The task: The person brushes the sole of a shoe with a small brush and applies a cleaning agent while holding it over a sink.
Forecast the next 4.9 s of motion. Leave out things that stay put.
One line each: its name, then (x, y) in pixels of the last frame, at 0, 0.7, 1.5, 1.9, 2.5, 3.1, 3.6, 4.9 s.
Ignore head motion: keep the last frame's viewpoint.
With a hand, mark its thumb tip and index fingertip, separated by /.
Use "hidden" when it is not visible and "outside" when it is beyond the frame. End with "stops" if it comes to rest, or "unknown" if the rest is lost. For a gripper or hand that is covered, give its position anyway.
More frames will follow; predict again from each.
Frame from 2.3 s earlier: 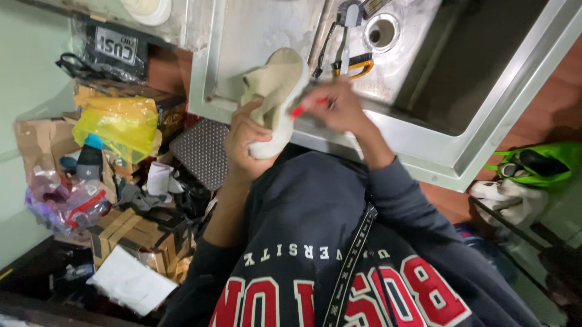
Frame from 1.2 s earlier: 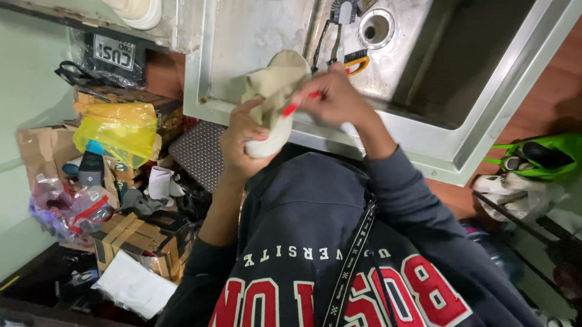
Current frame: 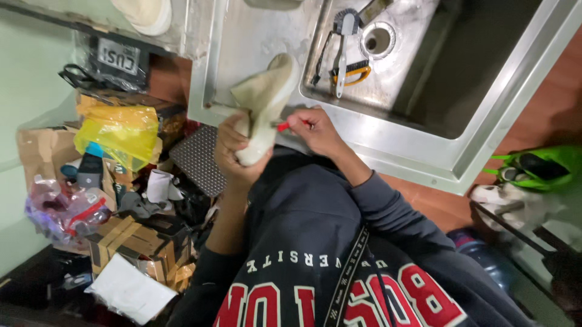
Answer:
cream sneaker: (266, 106) (260, 108) (261, 109) (265, 112) (226, 80) (230, 76) (224, 88) (240, 94)
red toothbrush: (300, 124) (307, 110) (321, 98) (328, 95) (326, 79) (330, 66) outside (290, 85)
left hand: (274, 144)/(245, 151) (266, 143)/(239, 151) (264, 150)/(235, 153) (267, 154)/(242, 161) (245, 120)/(156, 81) (244, 112)/(190, 74) (224, 134)/(187, 93) (267, 110)/(233, 57)
right hand: (284, 120)/(289, 133) (296, 109)/(292, 111) (305, 92)/(310, 106) (310, 100)/(316, 101) (328, 88)/(323, 73) (333, 81)/(330, 64) outside (298, 105)/(282, 79)

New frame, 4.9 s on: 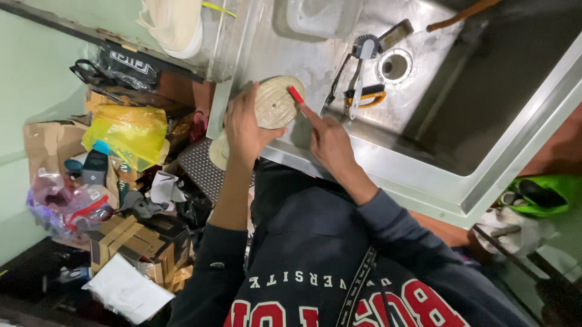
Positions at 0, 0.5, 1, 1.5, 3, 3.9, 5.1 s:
red toothbrush: (309, 113) (299, 102) (311, 112) (310, 101) (314, 126) (334, 109) (326, 69)
left hand: (283, 134)/(255, 82) (284, 134)/(260, 84) (283, 134)/(263, 83) (283, 129)/(260, 82) (274, 143)/(248, 89) (260, 142)/(236, 123) (260, 138)/(237, 123)
right hand: (315, 132)/(302, 107) (309, 120)/(294, 97) (319, 134)/(306, 108) (323, 126)/(308, 97) (315, 141)/(307, 122) (318, 111)/(321, 117) (301, 73)/(325, 84)

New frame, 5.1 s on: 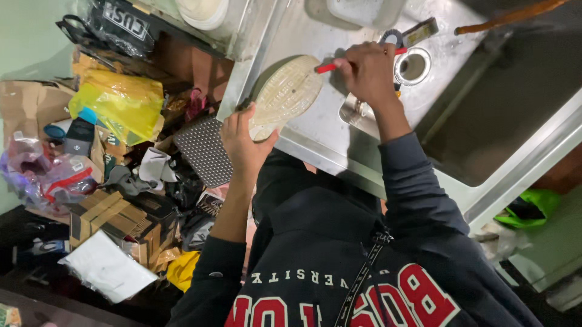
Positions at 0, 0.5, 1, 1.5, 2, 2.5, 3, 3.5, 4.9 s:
red toothbrush: (360, 60) (343, 58) (335, 71) (335, 79) (339, 68) (340, 57) (309, 74) (302, 91) (411, 77)
right hand: (335, 62)/(355, 76) (323, 65)/(319, 66) (306, 83)/(306, 93) (305, 89)/(314, 97) (323, 67)/(298, 77) (311, 55)/(326, 71) (295, 80)/(305, 94) (268, 100)/(293, 106) (393, 62)/(396, 79)

